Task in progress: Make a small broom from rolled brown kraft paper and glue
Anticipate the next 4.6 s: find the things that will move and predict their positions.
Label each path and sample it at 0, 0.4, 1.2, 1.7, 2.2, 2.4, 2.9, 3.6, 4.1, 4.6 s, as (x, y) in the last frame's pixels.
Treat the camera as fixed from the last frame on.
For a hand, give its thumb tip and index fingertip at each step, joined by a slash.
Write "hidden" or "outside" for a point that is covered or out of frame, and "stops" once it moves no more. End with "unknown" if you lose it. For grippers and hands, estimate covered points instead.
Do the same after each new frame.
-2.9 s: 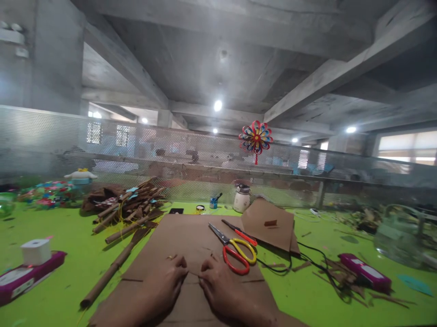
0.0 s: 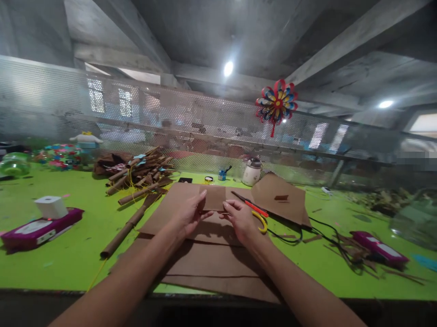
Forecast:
scissors with red and yellow handles: (255, 218) (255, 218) (231, 225) (230, 228) (228, 227) (225, 227) (227, 228) (229, 226) (230, 230) (237, 228)
small kraft paper square: (215, 199) (207, 198) (184, 186) (187, 187) (194, 185) (197, 187) (201, 190) (209, 194) (209, 195) (202, 198)
left hand: (207, 195)/(210, 195) (201, 194)/(202, 194) (175, 188)/(177, 184) (179, 188)/(179, 185) (186, 186)/(188, 182) (191, 187)/(194, 184) (195, 190)/(199, 186) (202, 194)/(207, 191) (204, 196)/(208, 194) (194, 197)/(197, 197)
right hand: (224, 204)/(223, 205) (243, 212)/(245, 213) (236, 229)/(228, 225) (233, 214)/(229, 234) (235, 212)/(223, 231) (235, 212)/(216, 226) stops

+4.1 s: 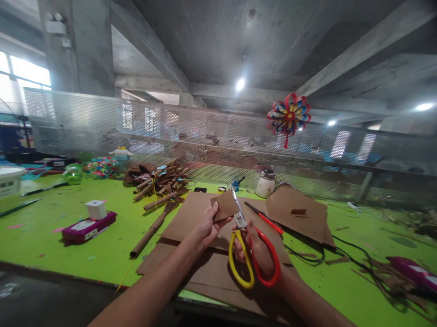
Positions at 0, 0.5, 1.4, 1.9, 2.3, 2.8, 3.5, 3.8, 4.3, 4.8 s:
scissors with red and yellow handles: (245, 236) (251, 235) (259, 234) (261, 236) (264, 243) stops
small kraft paper square: (225, 204) (217, 206) (225, 219) (230, 225) (237, 235) (240, 226) (237, 225) (232, 227) (224, 219) (222, 218)
small kraft paper square: hidden hidden hidden hidden hidden hidden hidden (251, 213) (344, 292) (336, 312)
left hand: (220, 204)/(224, 203) (210, 206)/(213, 206) (220, 214)/(222, 211) (229, 218)/(230, 219) (237, 224)/(241, 225) (235, 226)/(239, 224) (231, 217)/(236, 218) (231, 223)/(234, 223) (226, 223)/(225, 215) (224, 223)/(223, 209)

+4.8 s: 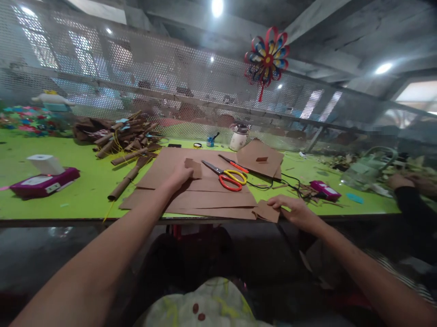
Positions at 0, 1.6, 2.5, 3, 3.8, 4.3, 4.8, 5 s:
small kraft paper square: (193, 169) hidden (185, 177) (184, 177) (184, 176) (193, 176) stops
small kraft paper square: (266, 212) hidden (241, 203) (250, 218) (234, 207) (234, 208) (237, 207) hidden
right hand: (280, 208)/(275, 210) (259, 204)/(258, 204) (251, 205)/(245, 207) (262, 215)/(256, 217) (245, 203)/(245, 208) (243, 204)/(242, 207) (243, 203)/(243, 205) (251, 211)/(245, 211)

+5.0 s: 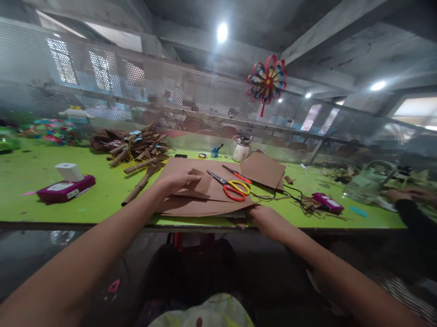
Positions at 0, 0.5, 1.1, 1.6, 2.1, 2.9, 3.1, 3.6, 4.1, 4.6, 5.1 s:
small kraft paper square: (199, 183) (207, 173) (208, 175) (210, 179) (210, 176) (210, 177) (209, 179) (210, 184) (211, 185) stops
left hand: (203, 179)/(202, 175) (210, 169)/(212, 169) (206, 170)/(208, 172) (209, 173)/(210, 174) (206, 169)/(209, 172) (206, 172)/(208, 171) (206, 168)/(210, 171) (209, 175)/(203, 183) (210, 176)/(207, 183) stops
right hand: (256, 220)/(250, 220) (216, 166)/(215, 170) (214, 172)/(216, 177) (215, 171)/(215, 174) (216, 172)/(216, 174) (217, 174)/(215, 172) (217, 175)/(214, 173) (219, 178)/(214, 174) (214, 177)/(215, 179) stops

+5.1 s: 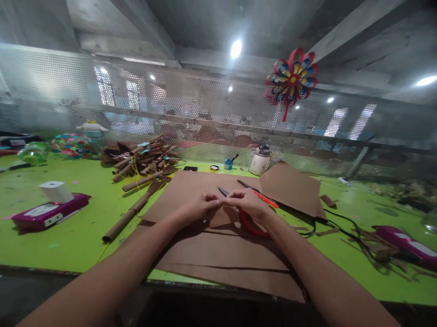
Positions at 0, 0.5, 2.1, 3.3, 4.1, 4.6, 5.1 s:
right hand: (226, 202)/(227, 204) (229, 204)/(230, 208) (227, 206)/(230, 208) (233, 201)/(235, 204) (237, 195)/(233, 197) (232, 199)/(234, 202) (236, 199)/(225, 190)

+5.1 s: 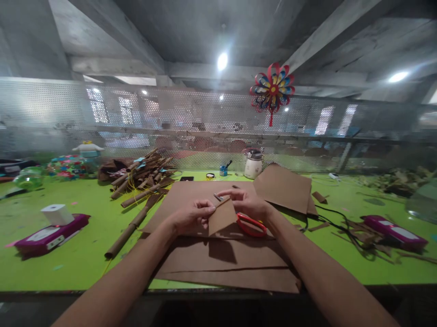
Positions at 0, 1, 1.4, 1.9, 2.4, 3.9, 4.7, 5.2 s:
small kraft paper square: (223, 217) (216, 213) (217, 211) (217, 210) (217, 218) (220, 219) (224, 222) (225, 221)
left hand: (214, 210)/(212, 212) (214, 203)/(212, 206) (213, 204)/(217, 200) (214, 204)/(216, 199) (216, 204)/(217, 214) (218, 213)/(209, 223) (221, 219)/(219, 223) (219, 221)/(219, 221)
right hand: (229, 205)/(219, 197) (224, 206)/(222, 204) (225, 204)/(223, 201) (224, 202)/(222, 200) (223, 208)/(220, 204) (224, 208)/(222, 210) (223, 210)/(224, 212) (225, 209)/(226, 212)

